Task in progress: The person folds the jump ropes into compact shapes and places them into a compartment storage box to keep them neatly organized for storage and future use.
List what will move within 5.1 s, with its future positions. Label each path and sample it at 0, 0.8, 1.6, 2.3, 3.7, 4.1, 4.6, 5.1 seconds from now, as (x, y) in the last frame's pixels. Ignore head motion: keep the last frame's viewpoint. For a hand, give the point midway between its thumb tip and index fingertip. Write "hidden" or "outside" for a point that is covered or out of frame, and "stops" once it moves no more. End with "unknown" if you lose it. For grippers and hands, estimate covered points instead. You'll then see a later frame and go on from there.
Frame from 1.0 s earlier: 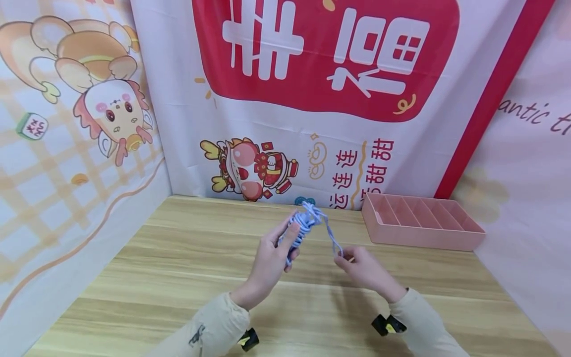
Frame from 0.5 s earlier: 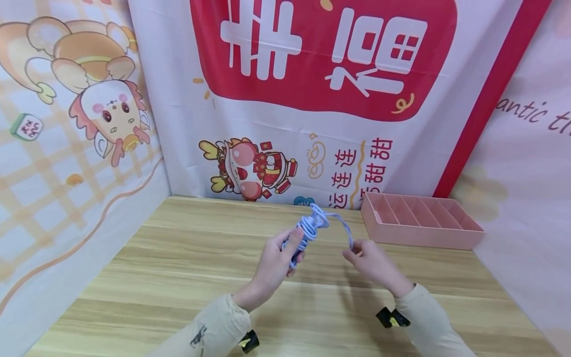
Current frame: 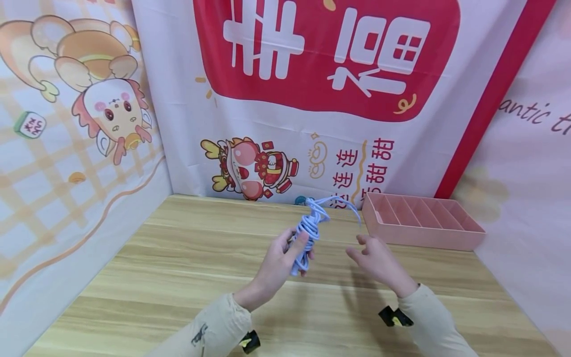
light blue jump rope: (307, 236) (305, 230) (303, 229) (306, 231) (309, 238) (311, 239) (321, 239) (349, 231)
left hand: (305, 234) (300, 228) (300, 227) (304, 231) (309, 238) (309, 240) (310, 239) (288, 240)
right hand: (347, 242) (343, 242) (338, 244) (323, 240) (312, 250) (311, 255) (315, 252) (345, 241)

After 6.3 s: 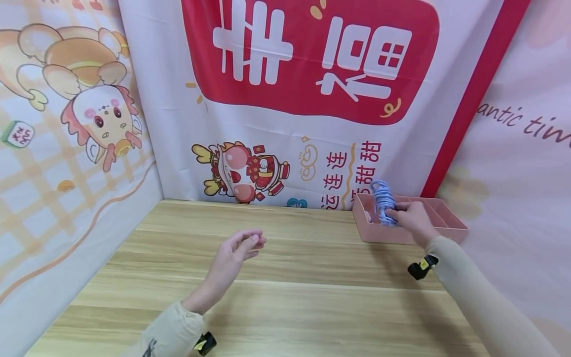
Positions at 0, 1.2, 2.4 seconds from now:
light blue jump rope: (384, 204) (370, 211) (371, 212)
right hand: (381, 209) (375, 206) (382, 226)

